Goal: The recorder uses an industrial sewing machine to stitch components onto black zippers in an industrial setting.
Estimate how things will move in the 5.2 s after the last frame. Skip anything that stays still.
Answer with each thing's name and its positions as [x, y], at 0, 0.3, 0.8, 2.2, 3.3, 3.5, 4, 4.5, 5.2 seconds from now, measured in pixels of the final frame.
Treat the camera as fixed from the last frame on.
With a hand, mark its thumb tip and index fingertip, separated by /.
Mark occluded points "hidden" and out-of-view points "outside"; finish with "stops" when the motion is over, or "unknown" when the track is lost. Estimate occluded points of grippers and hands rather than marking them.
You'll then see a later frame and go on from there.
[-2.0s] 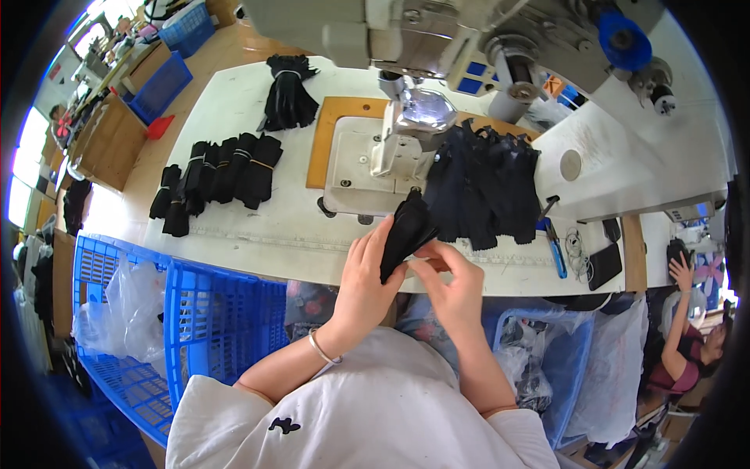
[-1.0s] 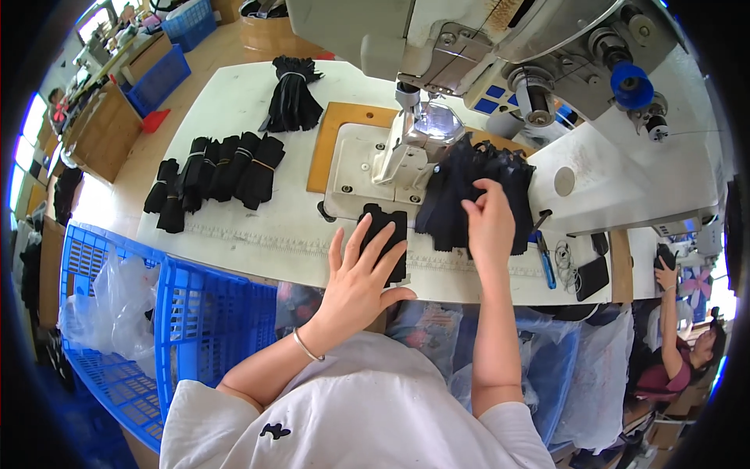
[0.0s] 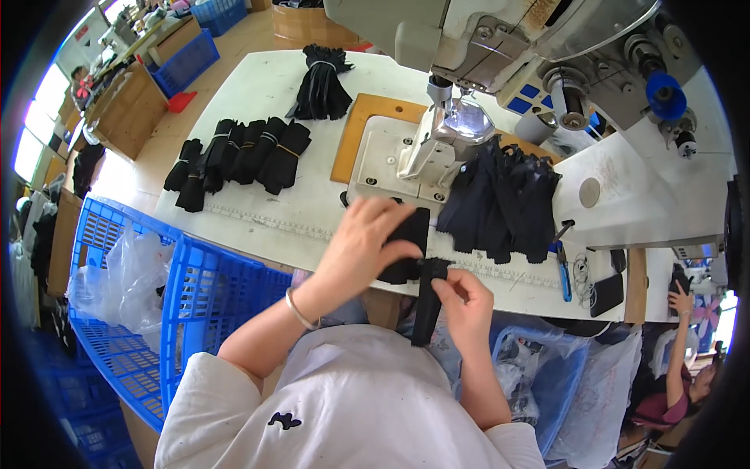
black zipper: [429, 300] [434, 291] [431, 286] [432, 188] [426, 188] [427, 185] [425, 170] [435, 134] [330, 190]
left hand: [417, 256]/[413, 217] [401, 235]/[401, 208] [420, 249]/[424, 239] [430, 111]/[430, 113] [424, 156]/[419, 162] [428, 155]/[421, 163] [428, 124]/[423, 130] [421, 76]/[417, 86] [350, 207]/[343, 187]
right hand: [435, 287]/[439, 281] [437, 277]/[440, 276] [436, 270]/[440, 264] [442, 153]/[440, 165] [428, 206]/[426, 207] [429, 206]/[426, 210] [435, 168]/[430, 179] [448, 194]/[445, 194] [521, 190]/[527, 185]

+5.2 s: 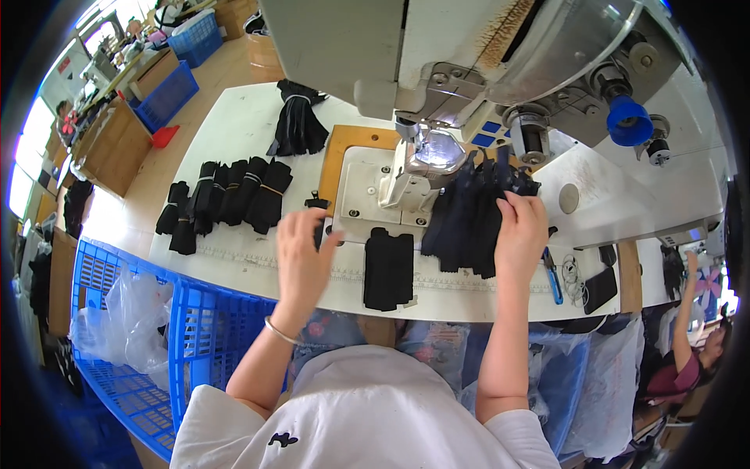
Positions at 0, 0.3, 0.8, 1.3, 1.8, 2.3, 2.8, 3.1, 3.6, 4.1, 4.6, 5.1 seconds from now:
black zipper: [316, 225] [306, 247] stops
black zipper: [506, 182] [435, 308] [418, 317] [421, 303] [416, 309] [411, 300] [404, 224] [407, 212] [403, 213] [406, 219] [402, 213] [404, 184]
left hand: [337, 238]/[328, 220] [434, 314]/[427, 294] [407, 301]/[404, 285] [387, 255]/[386, 238] [402, 279]/[403, 266] [401, 260]/[400, 247] [398, 158]/[402, 156] [404, 143]/[405, 147] [403, 187]/[392, 180] [403, 189]/[400, 187] [400, 178]/[400, 187] [400, 132]/[400, 137]
right hand: [501, 205]/[506, 200] [442, 310]/[450, 310] [420, 316]/[421, 308] [424, 293]/[426, 290] [418, 291]/[420, 287] [409, 287]/[409, 286] [407, 199]/[411, 210] [415, 181]/[415, 192] [406, 219]/[410, 215] [408, 238]/[407, 229] [409, 233]/[412, 243] [416, 179]/[418, 196]

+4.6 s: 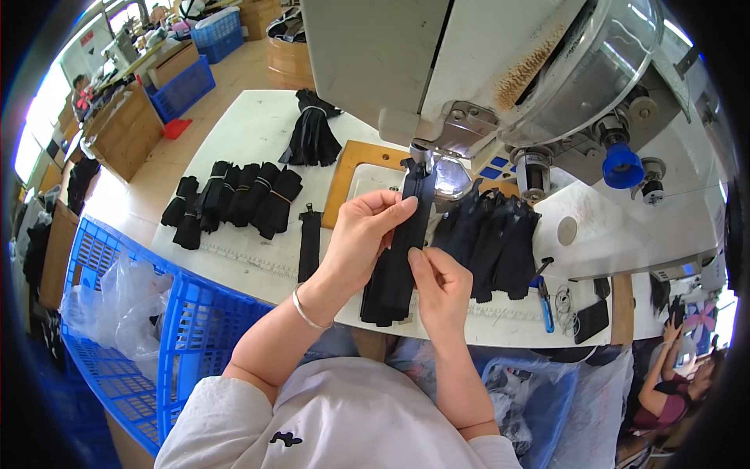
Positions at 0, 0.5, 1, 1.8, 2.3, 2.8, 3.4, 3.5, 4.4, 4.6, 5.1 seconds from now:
black zipper: [408, 234] [411, 206] [421, 182] [309, 247] stops
black zipper: hidden hidden hidden [495, 237] [459, 269] [411, 334] [421, 321] [419, 328] [410, 328] [412, 326] [408, 288]
left hand: [408, 201]/[408, 209] [413, 156]/[412, 161] [388, 141]/[387, 143] [471, 276]/[486, 250] [447, 314]/[453, 289] [409, 336]/[401, 325] [387, 273]/[384, 252] [387, 270]/[386, 252] [405, 302]/[407, 282] [407, 301]/[410, 282] [410, 246]/[407, 235]
right hand: [411, 253]/[413, 264] [424, 203]/[424, 219] [454, 246]/[462, 234] [511, 235]/[511, 221] [474, 293]/[467, 283] [417, 348]/[414, 341] [425, 316]/[424, 316] [424, 315]/[424, 314] [415, 315]/[415, 311] [419, 315]/[418, 312] [411, 279]/[415, 280]

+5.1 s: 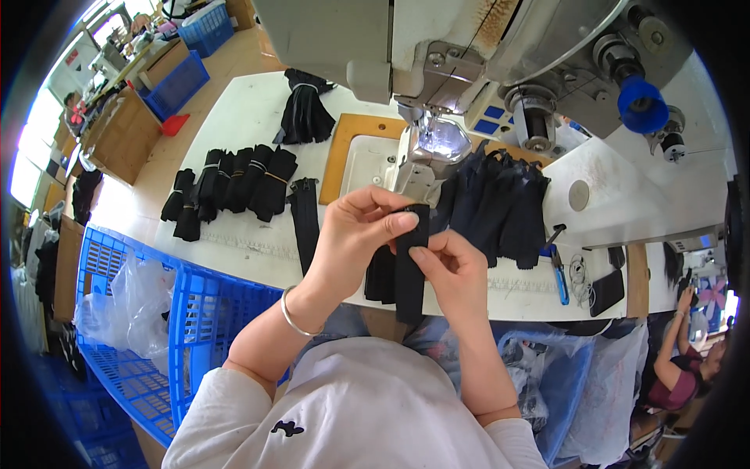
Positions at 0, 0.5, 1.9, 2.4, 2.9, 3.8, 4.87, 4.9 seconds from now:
black zipper: [410, 263] [407, 214] [408, 208] [403, 200] [405, 162] [314, 232] stops
black zipper: hidden hidden hidden hidden hidden [512, 196] [553, 215] [560, 216]
left hand: [408, 216]/[405, 205] [404, 143]/[409, 146] [407, 188]/[405, 190] [404, 172]/[401, 178] [405, 114]/[408, 117] [321, 216]/[312, 216] [526, 218]/[517, 178] [525, 210]/[516, 181]
right hand: [414, 252]/[418, 253] [413, 187]/[424, 202] [415, 230]/[413, 225] [413, 215]/[415, 230] [422, 201]/[410, 211] [503, 193]/[508, 194] [568, 209]/[567, 193] [575, 213]/[574, 197]

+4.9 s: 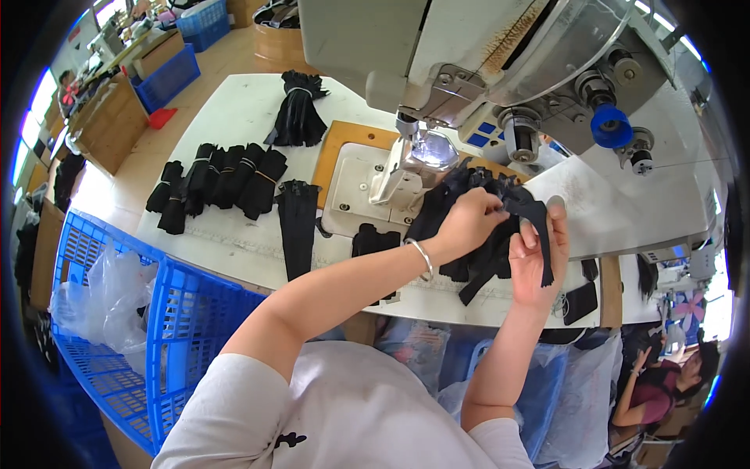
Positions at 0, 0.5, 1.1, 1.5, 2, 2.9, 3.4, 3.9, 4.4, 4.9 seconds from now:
black zipper: [537, 225] [496, 274] [399, 317] [411, 318] [402, 299] [393, 303] [398, 233] [396, 206] [393, 201] [399, 208]
left hand: [502, 220]/[495, 193] [473, 272]/[480, 249] [401, 316]/[389, 313] [398, 284]/[391, 241] [370, 247]/[371, 232] [386, 271]/[388, 255] [394, 178]/[397, 172] [399, 140]/[400, 143] [400, 188]/[389, 181] [395, 184]/[389, 192]
right hand: [551, 222]/[550, 207] [495, 274]/[488, 269] [396, 335]/[394, 339] [412, 302]/[413, 300] [407, 293]/[409, 287] [405, 278]/[405, 275] [406, 210]/[406, 220] [413, 168]/[411, 179] [404, 215]/[405, 214] [398, 228]/[396, 231]

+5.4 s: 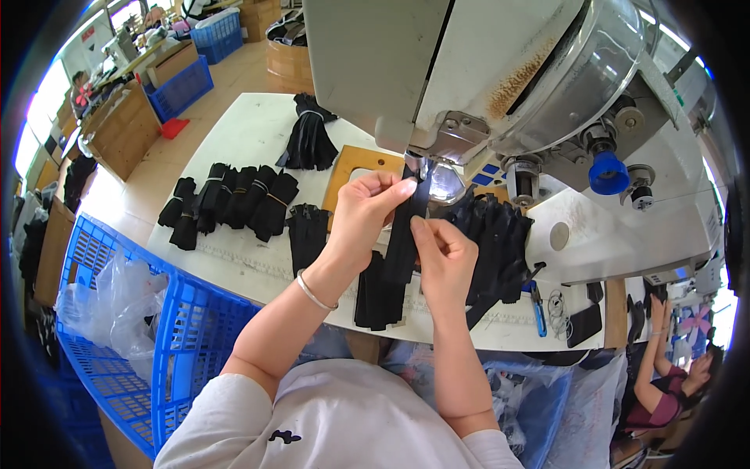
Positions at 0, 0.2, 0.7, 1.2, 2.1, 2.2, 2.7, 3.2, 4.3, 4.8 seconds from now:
black zipper: [407, 223] [409, 211] [419, 185] [314, 256] [320, 253] stops
black zipper: [490, 299] [490, 299] [491, 297] [513, 283] [413, 343] [418, 325] [407, 323] [407, 330] [417, 235] [408, 237]
left hand: [411, 184]/[404, 192] [410, 163]/[408, 167] [388, 138]/[381, 145] [317, 239]/[309, 231] [397, 310]/[393, 277] [387, 284]/[378, 253] [395, 288]/[396, 283] [398, 300]/[399, 286] [410, 170]/[411, 171] [408, 185]/[404, 179]
right hand: [415, 220]/[413, 231] [420, 206]/[417, 218] [482, 300]/[495, 288] [512, 313]/[520, 298] [412, 334]/[413, 332] [418, 325]/[420, 325] [412, 318]/[416, 313] [410, 319]/[415, 314] [421, 206]/[416, 212] [414, 226]/[416, 227]

